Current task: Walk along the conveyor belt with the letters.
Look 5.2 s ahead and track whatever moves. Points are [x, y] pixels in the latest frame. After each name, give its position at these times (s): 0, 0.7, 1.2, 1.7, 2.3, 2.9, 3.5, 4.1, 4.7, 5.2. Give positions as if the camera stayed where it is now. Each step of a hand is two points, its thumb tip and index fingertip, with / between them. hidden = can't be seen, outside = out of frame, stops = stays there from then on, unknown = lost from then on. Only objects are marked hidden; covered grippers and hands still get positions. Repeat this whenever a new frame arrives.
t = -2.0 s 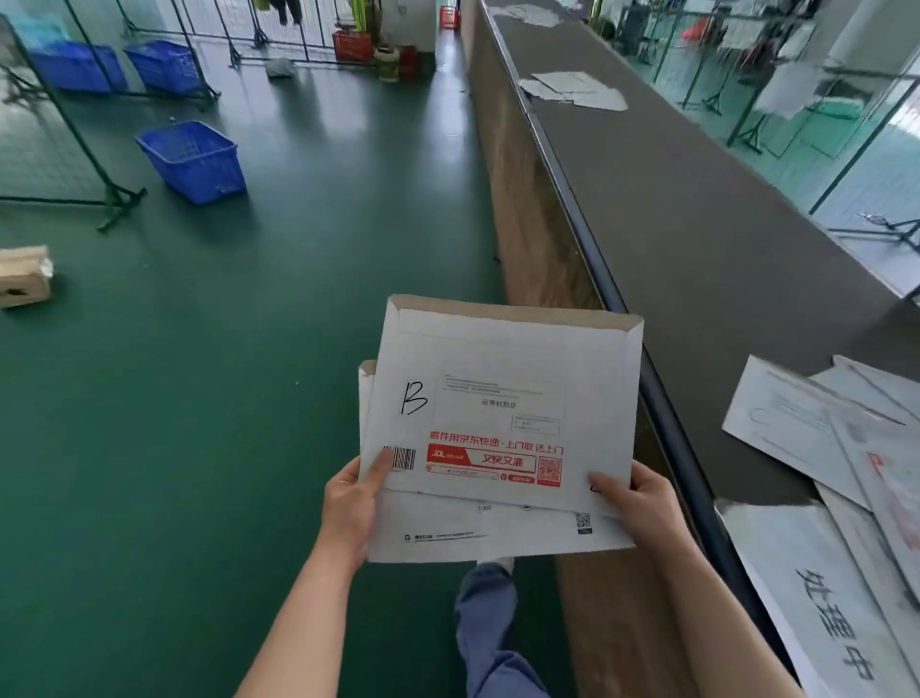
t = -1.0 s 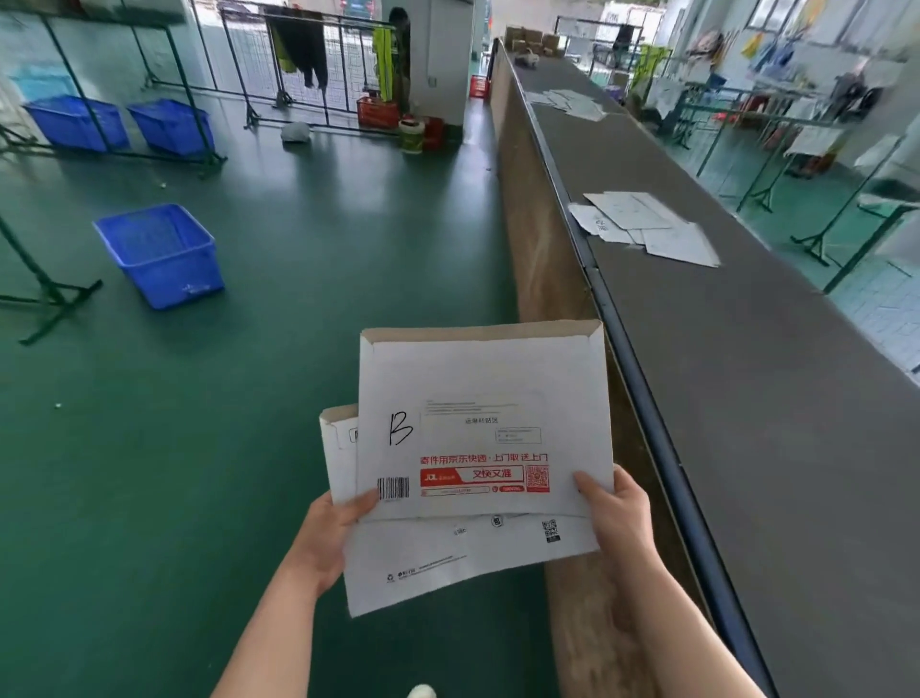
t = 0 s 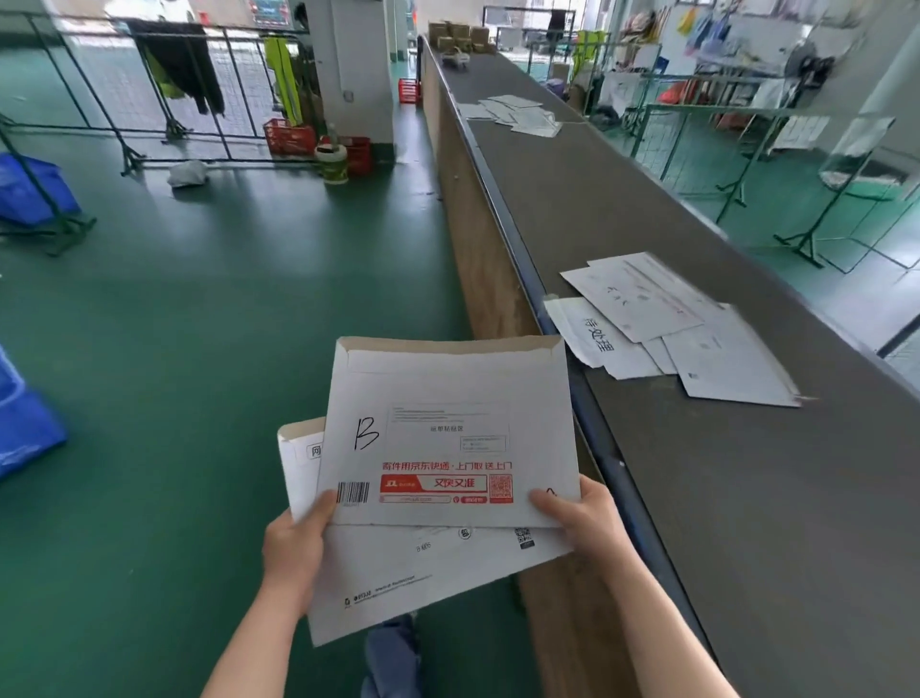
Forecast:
white envelope marked B with red logo block: [448, 430] [579, 267] [681, 229] [660, 235] hidden hidden hidden hidden hidden hidden
white envelope marked C with signature: [424, 547] [479, 281] [535, 257] [573, 286] [503, 533] outside hidden hidden hidden hidden
left hand: [337, 493]/[339, 500] [440, 269]/[441, 278] [519, 237]/[515, 246] [582, 265]/[580, 273] [537, 482]/[559, 495] outside unknown
right hand: [529, 496]/[535, 483] [607, 330]/[609, 328] [684, 288]/[682, 301] [614, 335]/[601, 335] [420, 650]/[415, 630] outside unknown

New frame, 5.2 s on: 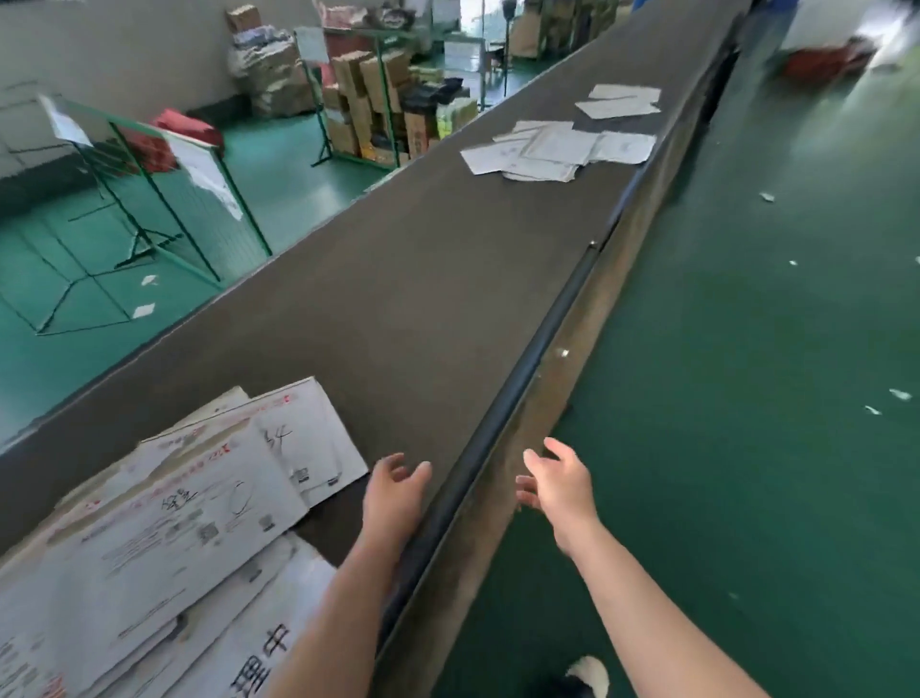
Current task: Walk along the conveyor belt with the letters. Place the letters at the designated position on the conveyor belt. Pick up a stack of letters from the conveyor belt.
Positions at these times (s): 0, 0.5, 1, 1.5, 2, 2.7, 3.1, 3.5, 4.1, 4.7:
white envelope marked B with signature: [617, 108] [617, 108] [617, 108] [617, 108] [617, 108] [617, 108] [620, 117] [624, 101] [616, 111] [645, 121]
white envelope marked B without signature: [625, 92] [625, 92] [625, 92] [625, 92] [625, 92] [625, 92] [625, 92] [625, 92] [640, 110] [662, 111]
left hand: [429, 465]/[407, 459] [679, 312]/[667, 310] [730, 180]/[724, 183] [777, 129]/[774, 132] [734, 98]/[731, 100] [657, 91]/[650, 96] [663, 92]/[657, 97] [659, 96]/[652, 103] [640, 98]/[636, 96] [676, 99]/[670, 99]
right hand: [530, 453]/[544, 439] [743, 334]/[748, 332] [780, 197]/[782, 199] [827, 145]/[825, 150] [770, 105]/[769, 106] [666, 83]/[662, 88] [645, 96]/[637, 92] [648, 80]/[643, 80] [670, 89]/[666, 99] [695, 90]/[693, 91]

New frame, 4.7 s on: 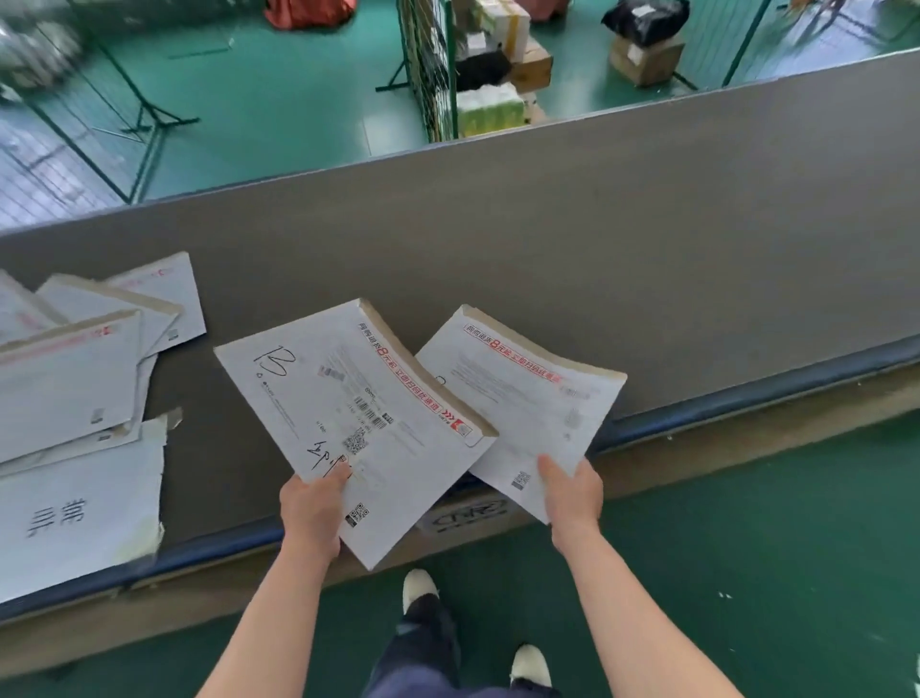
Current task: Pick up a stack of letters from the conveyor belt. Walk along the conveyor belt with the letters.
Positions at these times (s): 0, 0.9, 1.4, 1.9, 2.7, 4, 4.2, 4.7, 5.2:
white envelope marked B with signature: [356, 425] outside outside outside outside hidden hidden hidden hidden
white envelope marked B without signature: [517, 406] outside outside outside outside hidden hidden hidden hidden
left hand: [347, 470]/[339, 455] outside outside outside unknown
right hand: [540, 458]/[547, 450] outside outside outside outside unknown

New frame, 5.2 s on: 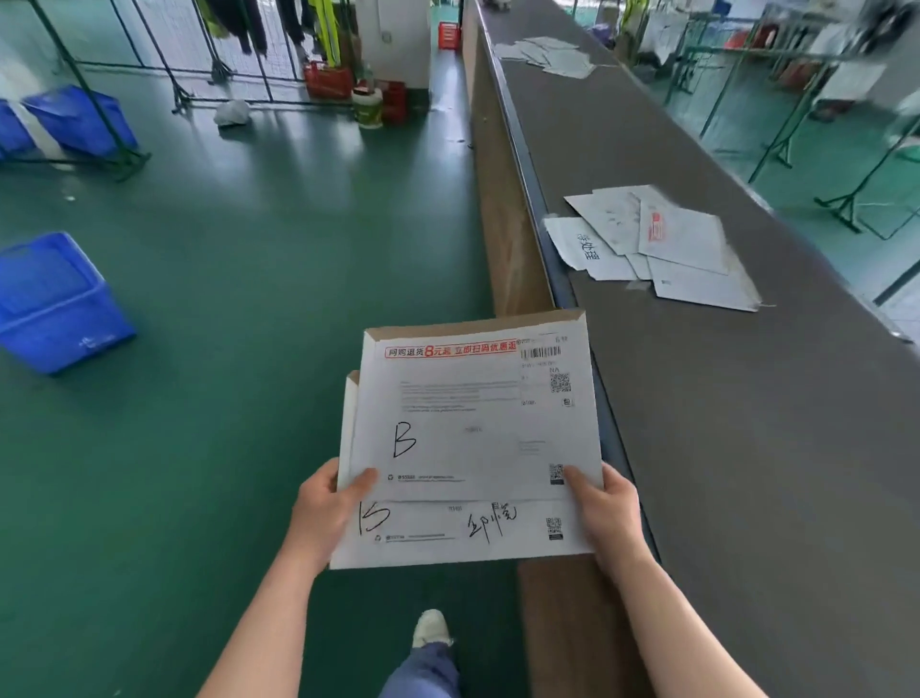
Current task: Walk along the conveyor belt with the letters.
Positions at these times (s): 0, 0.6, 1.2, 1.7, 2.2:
white envelope marked B with signature: [463, 511] [517, 233] [602, 176] [629, 163] [612, 161]
white envelope marked B without signature: [477, 407] [563, 213] [680, 163] [703, 159] [649, 173]
left hand: [376, 474]/[374, 469] [463, 244]/[466, 227] [546, 189]/[556, 179] [593, 174]/[589, 172] [571, 189]/[576, 187]
right hand: [566, 470]/[564, 473] [589, 255]/[584, 253] [675, 196]/[676, 198] [674, 196]/[683, 202] [656, 185]/[663, 214]

